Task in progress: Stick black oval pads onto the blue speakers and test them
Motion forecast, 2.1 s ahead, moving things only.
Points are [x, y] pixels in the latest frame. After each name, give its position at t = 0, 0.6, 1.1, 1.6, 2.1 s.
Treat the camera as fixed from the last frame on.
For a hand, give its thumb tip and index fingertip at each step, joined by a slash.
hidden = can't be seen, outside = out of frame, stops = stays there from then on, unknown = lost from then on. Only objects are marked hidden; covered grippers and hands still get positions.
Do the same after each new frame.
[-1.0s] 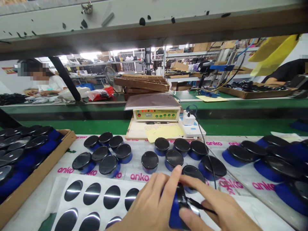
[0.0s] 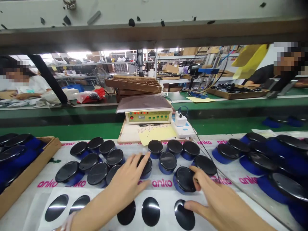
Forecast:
blue speaker with black top: [185, 180] [191, 183] stops
blue speaker with black top: [145, 166] [163, 186] stops
blue speaker with black top: [174, 148] [176, 148] [179, 140] [177, 147] [133, 140]
black test cable with plug: [212, 164] [204, 141] [187, 135] [185, 133] [284, 107]
left hand: [145, 179]/[149, 155] [174, 172]/[172, 156] [181, 161]/[169, 134] [179, 161]/[176, 131] [134, 147]/[132, 136]
right hand: [192, 194]/[197, 185] [184, 158]/[184, 156] [179, 149]/[179, 139] [172, 139]/[186, 140] [246, 104]/[264, 117]

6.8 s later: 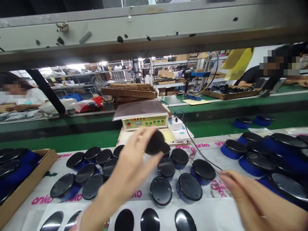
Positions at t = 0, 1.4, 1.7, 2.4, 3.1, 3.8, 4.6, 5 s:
blue speaker with black top: [115, 190] [115, 190] [115, 190] [115, 190] [120, 168] [116, 166] stops
blue speaker with black top: [161, 191] [161, 191] [161, 191] [161, 191] [161, 191] [161, 191] [157, 192] [150, 194]
blue speaker with black top: [119, 152] [119, 152] [119, 152] [110, 155] [106, 159] stops
blue speaker with black top: [154, 142] [146, 166] [146, 166] [146, 166] [146, 166] [150, 167] [148, 164] [148, 164]
black test cable with plug: hidden hidden hidden [176, 140] [182, 147] hidden [171, 173] [162, 190]
left hand: [160, 153]/[157, 128] [104, 146]/[103, 145] [91, 154]/[91, 153] [95, 155]/[97, 154] [104, 195]/[104, 167] [149, 180]/[151, 155] [164, 211]/[158, 174] [156, 215]/[156, 179]

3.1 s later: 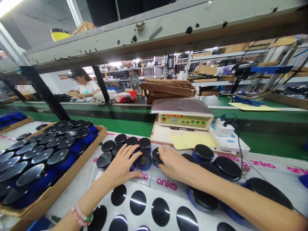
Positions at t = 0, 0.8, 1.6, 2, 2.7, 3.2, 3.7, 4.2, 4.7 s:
blue speaker with black top: [238, 213] [238, 213] [238, 213] hidden hidden [240, 206] [251, 220] [259, 226] [259, 226]
blue speaker with black top: [202, 198] [202, 198] [199, 193] [195, 192] [195, 192] [161, 177] stops
blue speaker with black top: [211, 174] [211, 174] [211, 174] [211, 174] [211, 174] [211, 174] [221, 191] [221, 196] [221, 196]
blue speaker with black top: [189, 158] [192, 166] [190, 163] [190, 163] [190, 163] [190, 163] [190, 163] [202, 173] [205, 176]
black test cable with plug: [241, 157] hidden [217, 181] [206, 194] [204, 196] [251, 201] [255, 211] [227, 166] [228, 165]
left hand: [143, 175]/[144, 152] [189, 178]/[193, 154] [208, 217]/[199, 176] [197, 216]/[198, 181] [182, 201]/[197, 178] [164, 182]/[170, 166] [226, 210]/[222, 175] [199, 183]/[205, 155] [208, 164]/[215, 149]

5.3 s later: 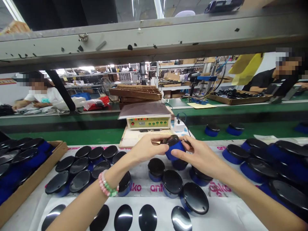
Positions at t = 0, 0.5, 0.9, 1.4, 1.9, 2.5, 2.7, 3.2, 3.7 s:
blue speaker with black top: [174, 148] [169, 139] [162, 138] [162, 139] [158, 137] [140, 127] [139, 128] [155, 138] [154, 140]
black test cable with plug: [187, 145] [191, 129] [188, 132] [187, 132] [194, 128] [188, 143] stops
left hand: [173, 147]/[176, 137] [160, 129]/[171, 131] [152, 128]/[170, 130] [152, 129]/[171, 131] [149, 126]/[161, 128] [134, 119]/[147, 120] [135, 120]/[148, 121] [163, 139]/[157, 125] [162, 151]/[158, 126]
right hand: [172, 149]/[180, 149] [174, 131]/[176, 131] [171, 132]/[170, 132] [170, 134]/[175, 138] [188, 120]/[181, 126] [176, 164]/[179, 155] [173, 165]/[175, 156] [174, 139]/[172, 142] [190, 121]/[186, 122]

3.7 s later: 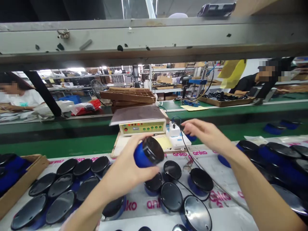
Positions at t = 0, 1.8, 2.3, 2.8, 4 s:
blue speaker with black top: [149, 153] [75, 123] [80, 125] [103, 134] [123, 139]
left hand: [158, 166]/[152, 136] [90, 130]/[75, 107] [94, 133]/[81, 109] [116, 144]/[103, 112] [135, 149]/[124, 121]

